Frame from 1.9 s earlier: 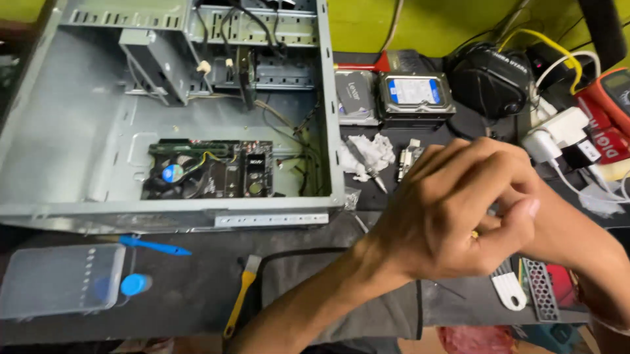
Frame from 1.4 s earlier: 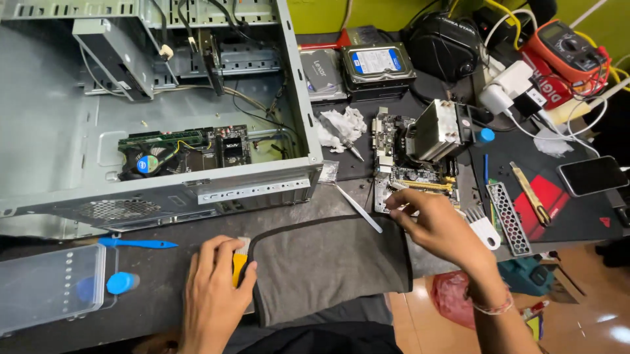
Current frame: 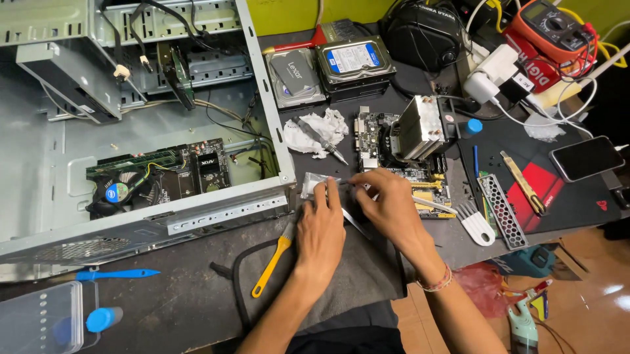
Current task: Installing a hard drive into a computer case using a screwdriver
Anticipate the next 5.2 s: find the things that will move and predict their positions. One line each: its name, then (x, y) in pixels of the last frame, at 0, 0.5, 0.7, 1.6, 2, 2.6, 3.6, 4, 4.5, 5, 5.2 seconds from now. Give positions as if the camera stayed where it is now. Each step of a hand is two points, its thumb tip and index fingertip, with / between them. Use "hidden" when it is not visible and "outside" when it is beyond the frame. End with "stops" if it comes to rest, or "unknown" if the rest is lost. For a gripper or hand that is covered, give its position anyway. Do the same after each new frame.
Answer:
small clear plastic bag with barcode label: (323, 185) (324, 191) (331, 190) (338, 194) (346, 194) (344, 194) (352, 188) (339, 187) (333, 195) (334, 193) (335, 198)
left hand: (327, 218)/(328, 181) (315, 213)/(320, 186) (313, 210)/(317, 184) (333, 203)/(341, 204) (339, 206)/(343, 206) (348, 203)/(338, 189) (329, 191)/(331, 191) (324, 191)/(330, 190) (338, 196)/(328, 186) (341, 196)/(328, 189) (339, 201)/(329, 190)
right hand: (358, 188)/(352, 182) (336, 171)/(331, 169) (336, 176)/(329, 173) (340, 195)/(339, 187) (346, 189)/(344, 185) (351, 187)/(345, 184) (384, 183)/(372, 175) (376, 197)/(374, 190) (360, 192)/(360, 190) (343, 191)/(339, 180) (338, 203)/(340, 192)

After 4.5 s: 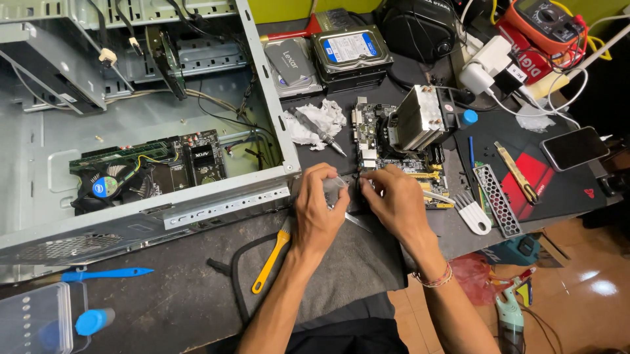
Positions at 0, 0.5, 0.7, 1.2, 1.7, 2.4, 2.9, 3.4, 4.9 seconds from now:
small clear plastic bag with barcode label: (335, 187) (337, 184) (339, 188) (347, 183) (337, 161) stops
left hand: (342, 187)/(333, 176) (345, 186)/(333, 179) (343, 191)/(335, 180) (315, 203)/(318, 202) (338, 184)/(343, 175) outside unknown
right hand: (362, 183)/(363, 180) (349, 180)/(344, 169) (342, 194)/(344, 183) (343, 186)/(341, 191) (361, 190)/(359, 159) (267, 289)/(266, 283) (226, 306)/(213, 283) (266, 293)/(259, 276) (350, 224)/(355, 223)

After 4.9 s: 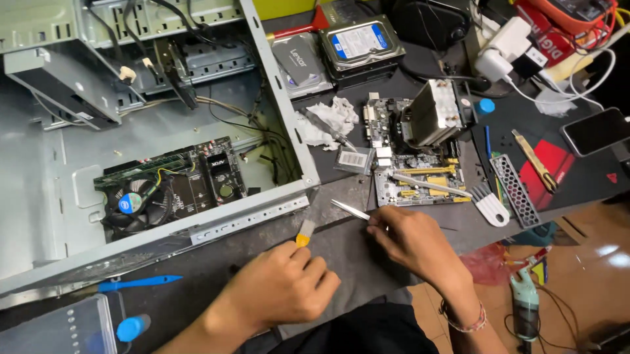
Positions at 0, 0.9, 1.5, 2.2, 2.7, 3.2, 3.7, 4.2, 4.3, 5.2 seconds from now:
dark-handled screwdriver: (328, 128) (328, 128) (328, 128) (328, 128) (328, 128) (328, 128) (324, 121) (377, 94) (405, 69) outside
left hand: (325, 274)/(313, 286) (275, 331)/(257, 343) (281, 297)/(283, 287) (374, 262)/(374, 255) (386, 248)/(379, 259) (381, 249)/(368, 260) (371, 245)/(359, 257) (381, 242)/(372, 224) (396, 253)/(386, 228) (86, 8)/(63, 3)
right hand: (370, 232)/(374, 230) (315, 285)/(329, 288) (317, 281)/(327, 279) (426, 233)/(433, 237) (404, 240)/(418, 253) (382, 177)/(388, 179) (336, 138)/(348, 128) (371, 96)/(370, 93) (398, 70)/(388, 69) outside

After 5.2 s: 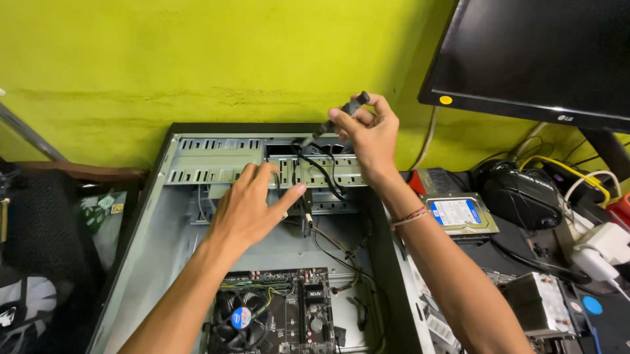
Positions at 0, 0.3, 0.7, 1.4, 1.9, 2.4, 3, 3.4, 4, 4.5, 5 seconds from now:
dark-handled screwdriver: (338, 117) (348, 126) (332, 134) (327, 134) (325, 138) (328, 138) (321, 139) (310, 147) (309, 148) (307, 150) (304, 160)
black SATA cable: (297, 162) (297, 162) (288, 163) (284, 164) (297, 173) (293, 173) (290, 170) stops
left hand: (303, 191)/(279, 175) (303, 195)/(282, 176) (270, 203)/(274, 176) (254, 185)/(261, 173) (285, 211)/(287, 205) (281, 214)/(281, 216) (270, 203)/(282, 198) (271, 205)/(281, 197) (269, 207)/(279, 198) stops
right hand: (333, 114)/(351, 102) (349, 116)/(368, 93) (332, 123)/(345, 100) (331, 124)/(345, 101) (325, 129)/(337, 108) (329, 126)/(341, 106) (319, 133)/(331, 110) (303, 146)/(315, 120) (307, 143)/(318, 121) (302, 146)/(313, 124) (305, 157)/(308, 147)

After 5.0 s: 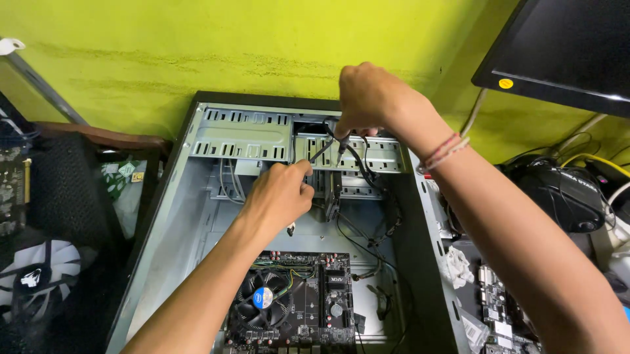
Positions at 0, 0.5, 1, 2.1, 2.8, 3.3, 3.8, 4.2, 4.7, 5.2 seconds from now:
dark-handled screwdriver: (344, 141) (341, 132) (345, 142) (332, 143) (339, 153) (341, 149) (340, 152) (342, 144) (337, 152) (338, 149)
left hand: (302, 191)/(310, 179) (297, 188)/(304, 178) (298, 190)/(305, 176) (301, 193)/(309, 179) (301, 190)/(305, 177) (345, 220)/(347, 214) (356, 221)/(323, 212) (349, 204)/(324, 207) (357, 201)/(325, 207) (355, 201)/(326, 210)
right hand: (344, 137)/(348, 127) (335, 137)/(349, 136) (336, 143)/(359, 146) (315, 144)/(334, 142) (345, 144)/(342, 143) (337, 147)/(346, 144) (346, 146)/(348, 150) (332, 144)/(355, 142) (344, 147)/(350, 148) (345, 145)/(353, 148)

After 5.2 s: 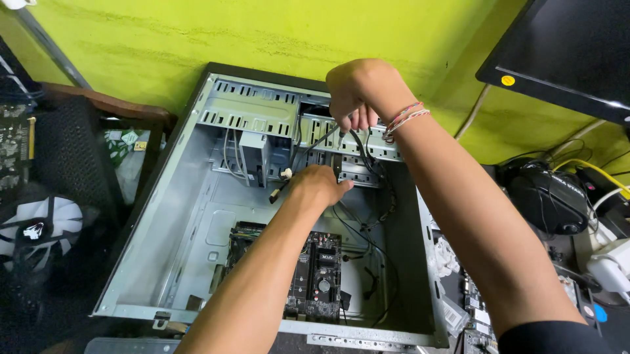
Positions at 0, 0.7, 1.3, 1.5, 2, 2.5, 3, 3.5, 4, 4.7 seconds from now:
dark-handled screwdriver: (344, 130) (346, 131) (348, 126) (347, 126) (348, 120) (347, 100) (357, 107) (359, 106) (358, 109) (361, 102)
right hand: (350, 126)/(359, 129) (346, 132)/(358, 128) (347, 117)/(358, 124) (350, 131)/(336, 109) (343, 97)/(355, 115) (328, 98)/(351, 74) (346, 107)/(364, 84) (343, 106)/(365, 81) (348, 106)/(365, 82) (356, 103)/(369, 73)

